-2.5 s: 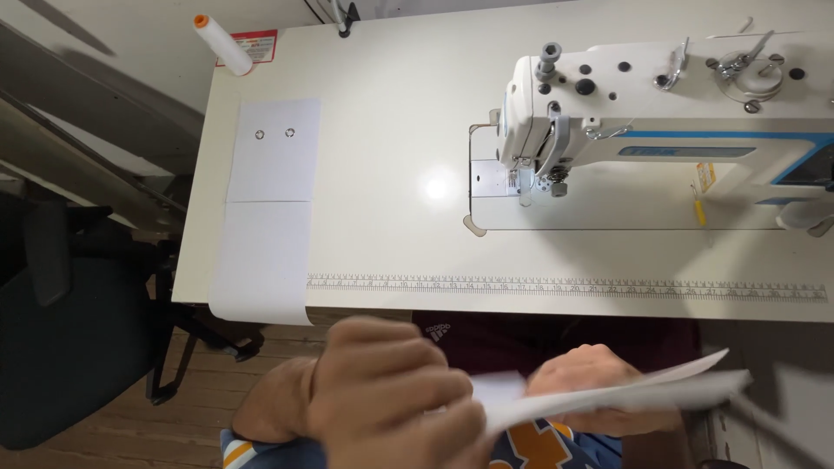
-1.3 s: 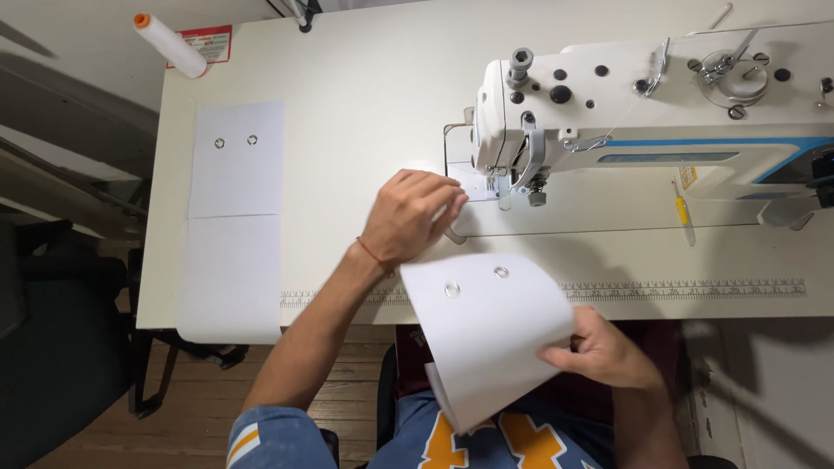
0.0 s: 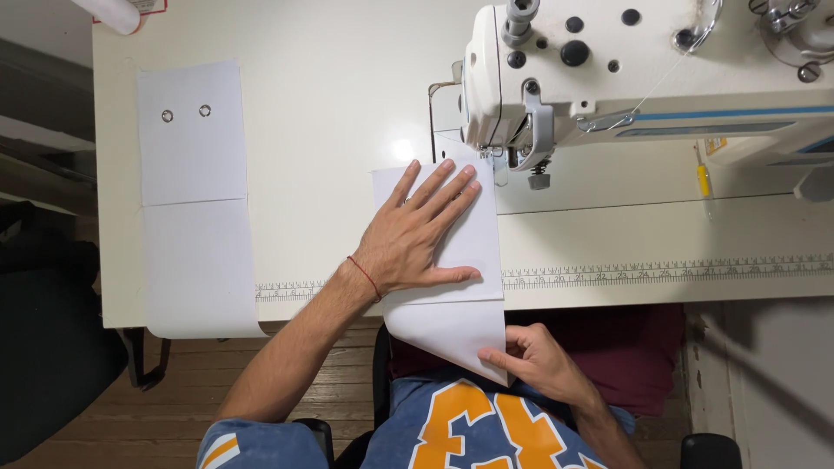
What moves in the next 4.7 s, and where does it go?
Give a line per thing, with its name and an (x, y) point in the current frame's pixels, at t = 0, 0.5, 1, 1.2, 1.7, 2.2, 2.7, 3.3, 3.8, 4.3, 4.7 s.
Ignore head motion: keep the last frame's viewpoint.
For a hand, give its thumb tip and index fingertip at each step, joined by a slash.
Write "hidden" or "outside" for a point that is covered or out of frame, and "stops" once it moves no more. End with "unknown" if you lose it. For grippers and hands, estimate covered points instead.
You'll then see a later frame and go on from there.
right hand: (480, 355)/(484, 362) (478, 349)/(488, 359) (479, 349)/(477, 352) (479, 348)/(477, 352) (479, 349)/(480, 356) (490, 354)/(500, 358) (543, 189)/(554, 156) (729, 206)/(781, 189) (732, 213)/(774, 189) (737, 211)/(776, 190) (741, 213)/(817, 193)

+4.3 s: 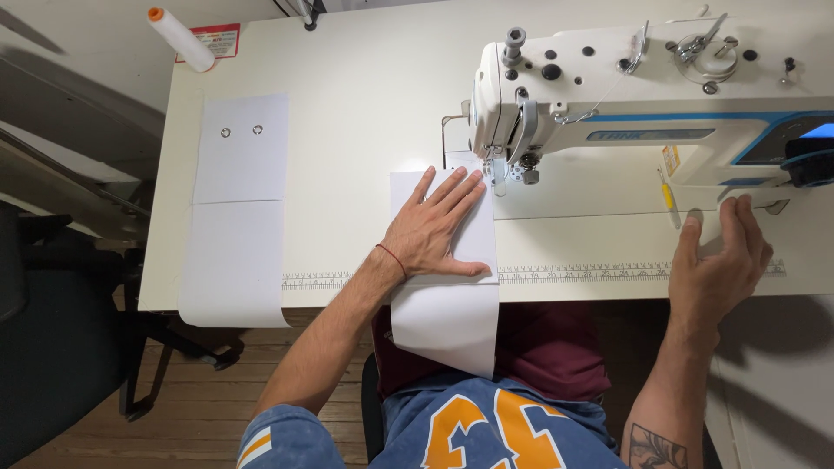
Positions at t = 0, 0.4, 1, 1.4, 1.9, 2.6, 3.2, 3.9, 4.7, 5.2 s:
white fabric strip with two metal eyelets: (444, 276) (445, 277) (448, 278) (449, 276) (450, 269) (447, 251) (447, 230) (446, 218) (446, 214) (445, 205)
left hand: (487, 274)/(484, 183) (487, 276)/(484, 184) (488, 279)/(481, 186) (488, 280)/(481, 183) (488, 267)/(480, 171) (488, 246)/(481, 150) (488, 230)/(475, 141) (486, 218)/(477, 128) (486, 200)/(489, 144) (486, 193)/(490, 134)
right hand: (699, 219)/(726, 200) (700, 217)/(754, 195) (497, 343)/(496, 325) (486, 351)/(507, 365) (486, 346)/(510, 360) (485, 344)/(492, 352) (503, 340)/(525, 346) (481, 279)/(490, 240) stops

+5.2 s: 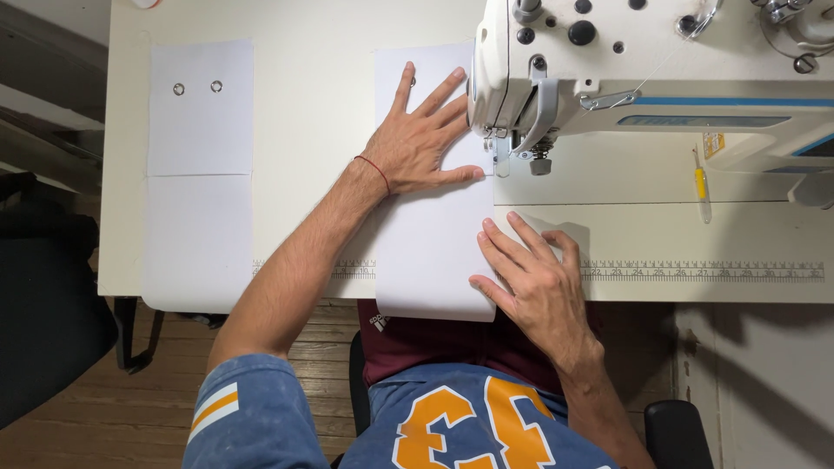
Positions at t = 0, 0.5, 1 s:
left hand: (484, 176)/(492, 101) (482, 166)/(491, 91) (479, 154)/(492, 80)
right hand: (474, 274)/(483, 239) (529, 266)/(548, 226) (729, 216)/(789, 181)

